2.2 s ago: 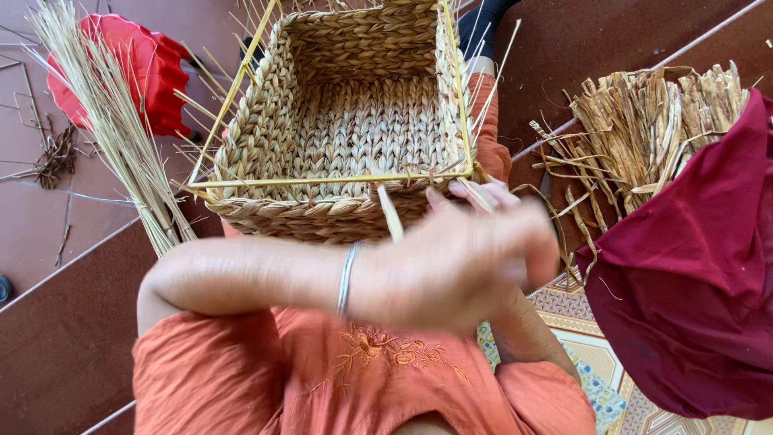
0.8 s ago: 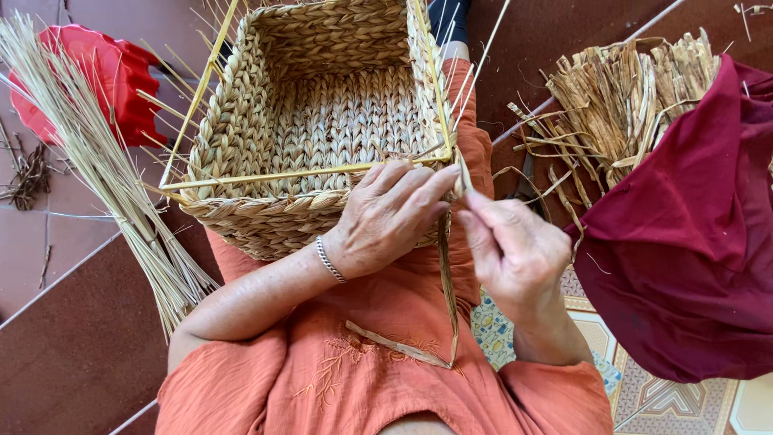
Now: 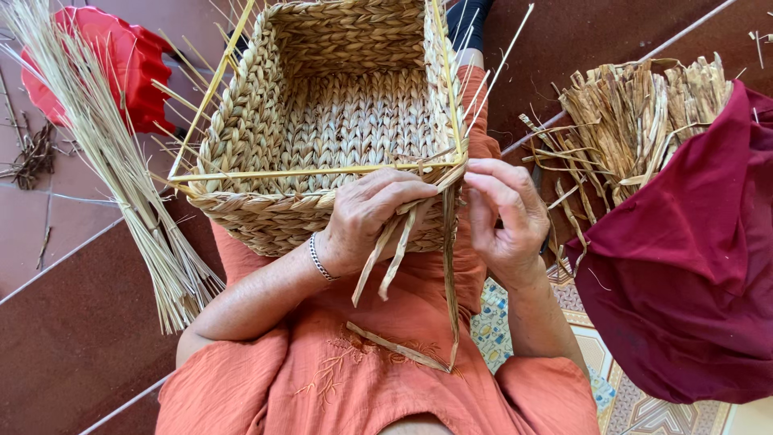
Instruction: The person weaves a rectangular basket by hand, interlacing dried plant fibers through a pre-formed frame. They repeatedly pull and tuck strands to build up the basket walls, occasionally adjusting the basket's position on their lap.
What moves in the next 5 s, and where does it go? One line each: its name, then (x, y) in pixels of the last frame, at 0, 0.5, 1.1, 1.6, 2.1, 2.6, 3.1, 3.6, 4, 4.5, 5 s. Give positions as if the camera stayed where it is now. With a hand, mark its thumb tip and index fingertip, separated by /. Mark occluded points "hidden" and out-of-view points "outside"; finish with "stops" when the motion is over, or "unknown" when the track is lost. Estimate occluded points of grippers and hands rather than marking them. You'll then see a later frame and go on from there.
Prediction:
woven rectangular basket: (332, 124) (325, 124) (322, 124) (325, 126) (325, 124) (315, 121) (317, 124) (315, 123) (319, 124) (338, 108) (353, 109)
long bent dried fiber strand: (453, 308) (453, 308) (453, 308) (453, 308) (417, 302) (274, 199) (314, 248) (264, 217) (262, 213) hidden hidden
left hand: (424, 211)/(430, 186) (408, 184)/(416, 145) (394, 196)/(386, 164) (384, 200)/(389, 183) (432, 261)/(449, 231) (371, 160)/(385, 147) (409, 173)/(405, 150) (378, 184)/(374, 160) (360, 169)/(354, 169) (349, 160)/(345, 162) (320, 162)/(324, 164)
right hand: (467, 182)/(471, 171) (441, 174)/(450, 163) (442, 179)/(430, 164) (438, 159)/(445, 160) (442, 149)/(458, 130) (420, 174)/(413, 151) (426, 163)/(424, 154) (423, 168)/(412, 157) (414, 147)/(427, 130) (534, 164)/(531, 164) (628, 135)/(633, 133)

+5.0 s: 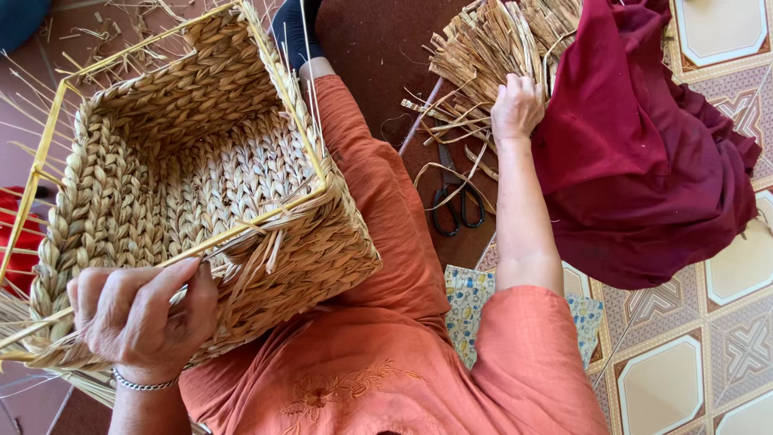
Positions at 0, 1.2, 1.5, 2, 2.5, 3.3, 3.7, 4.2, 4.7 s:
woven rectangular basket: (199, 193) (164, 237) (164, 237) (164, 237) (158, 216) (168, 208) (173, 205) (161, 209) (172, 197)
tan dried fiber strand: (522, 54) (266, 321) (275, 378) (290, 389) (154, 291) (154, 268) (170, 261) (183, 253) (188, 274)
left hand: (194, 263)/(194, 268) (217, 341)/(210, 334) (266, 406)/(262, 375) (291, 398)/(283, 381) (197, 279)/(174, 275) (258, 242)/(236, 214) (242, 270)/(223, 240) (211, 247)/(159, 221) (274, 255)/(256, 235)
right hand: (502, 66)/(505, 62) (338, 292)/(330, 284) (313, 362)/(302, 357) (314, 393)/(309, 395) (271, 188)/(274, 177) (272, 167)/(276, 149) (258, 173)/(240, 182) (249, 202)/(230, 191) (233, 199)/(228, 189)

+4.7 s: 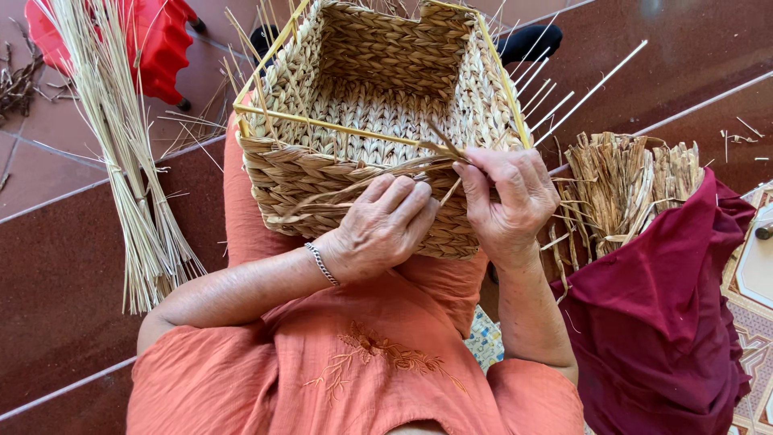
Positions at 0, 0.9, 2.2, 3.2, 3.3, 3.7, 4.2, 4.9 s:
tan dried fiber strand: (368, 184) (415, 168) (372, 185) (373, 177) (371, 177) stops
left hand: (422, 216)/(430, 193) (433, 204)/(417, 180) (463, 88)/(455, 106) (433, 149)/(447, 148) (433, 152)/(464, 146) (436, 157)/(450, 154) (432, 155)/(446, 156) (435, 125)/(430, 131)
right hand: (457, 159)/(474, 151) (467, 169)/(455, 152) (453, 174)/(451, 160) (470, 168)/(494, 125) (469, 163)/(488, 124) (475, 170)/(487, 123) (475, 168)/(493, 130) (471, 164)/(481, 139)

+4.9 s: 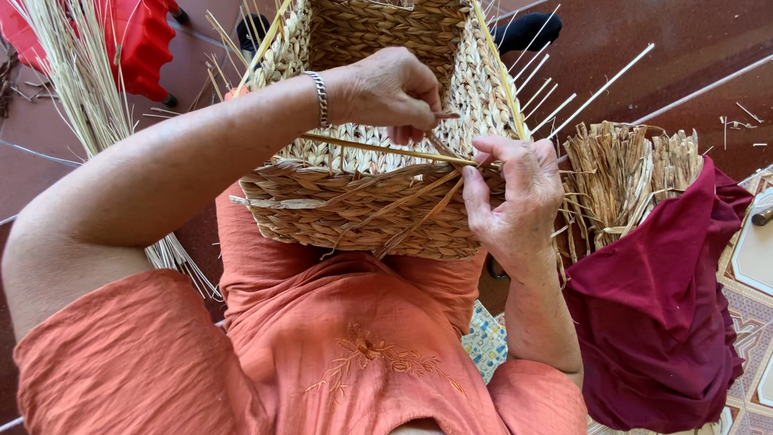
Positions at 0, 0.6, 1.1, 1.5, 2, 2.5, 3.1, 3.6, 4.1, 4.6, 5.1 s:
tan dried fiber strand: (362, 185) (365, 187) (416, 175) (422, 175) (430, 176) (419, 173) (425, 166) (312, 167) (419, 149) (526, 131) (526, 137)
left hand: (432, 126)/(427, 132) (408, 164)/(406, 161) (387, 161)/(385, 150) (441, 194)/(434, 190) (431, 218)/(421, 176) (407, 185)/(403, 153) (410, 170)/(404, 156) (403, 139)/(405, 129) (407, 156)/(426, 137) (452, 156)/(470, 134) (469, 158)/(473, 153)
right hand: (470, 168)/(480, 144) (469, 166)/(480, 144) (468, 167)/(473, 166) (439, 184)/(453, 164) (448, 167)/(465, 161) (452, 159)/(464, 158) (454, 158)/(465, 157) (453, 163)/(469, 163) (438, 194)/(455, 191) (445, 203)/(444, 194) (482, 195)/(481, 174)

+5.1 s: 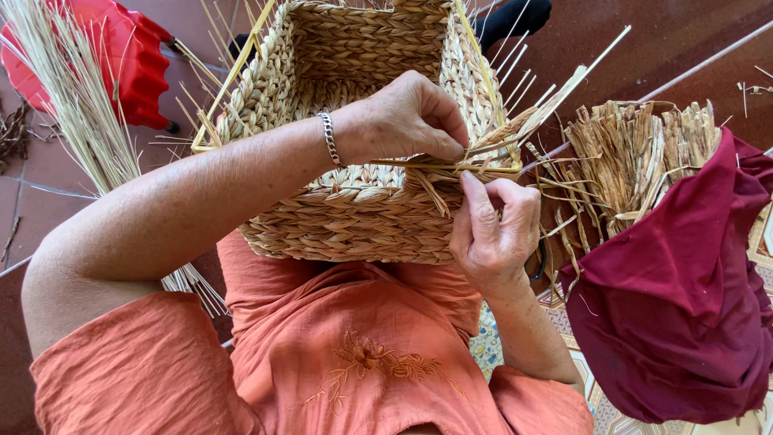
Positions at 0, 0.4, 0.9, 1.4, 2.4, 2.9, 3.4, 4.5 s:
tan dried fiber strand: (513, 127) (511, 138) (511, 137) (513, 135) (523, 131) (515, 131) (522, 134) (457, 221)
left hand: (458, 154)/(462, 148) (456, 159)/(460, 158) (458, 169)/(457, 165) (455, 158)/(480, 136) (498, 123)/(492, 115) (430, 173)/(431, 155) (453, 173)/(450, 159) (425, 175)/(437, 165)
right hand: (474, 191)/(467, 170) (471, 190)/(463, 177) (464, 194)/(459, 177) (459, 196)/(458, 181) (474, 176)/(470, 166) (477, 174)/(477, 167) (490, 178)/(479, 159) (458, 235)/(471, 234)

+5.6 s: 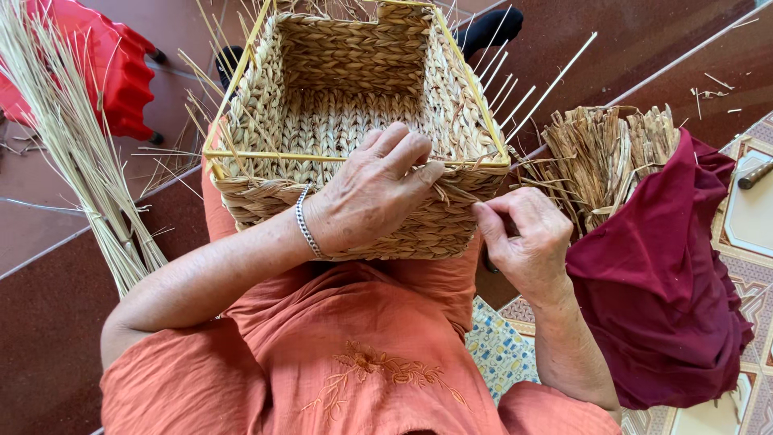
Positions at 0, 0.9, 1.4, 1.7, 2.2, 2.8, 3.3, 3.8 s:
tan dried fiber strand: (483, 203) (467, 166) (467, 172) (479, 177) (533, 182) (510, 168) (486, 169) (467, 192)
left hand: (416, 198)/(438, 169) (430, 176)/(427, 166) (430, 166)/(436, 153) (439, 166)/(434, 157) (436, 160)/(441, 151) (466, 174)/(454, 161) (420, 194)/(427, 185) (445, 150)/(444, 145)
right hand: (474, 205)/(487, 211) (460, 171)/(452, 158) (464, 158)/(470, 153) (465, 193)/(481, 169) (475, 179)/(459, 164) (485, 160)/(492, 151) (466, 161)/(493, 164) (470, 198)/(481, 201)

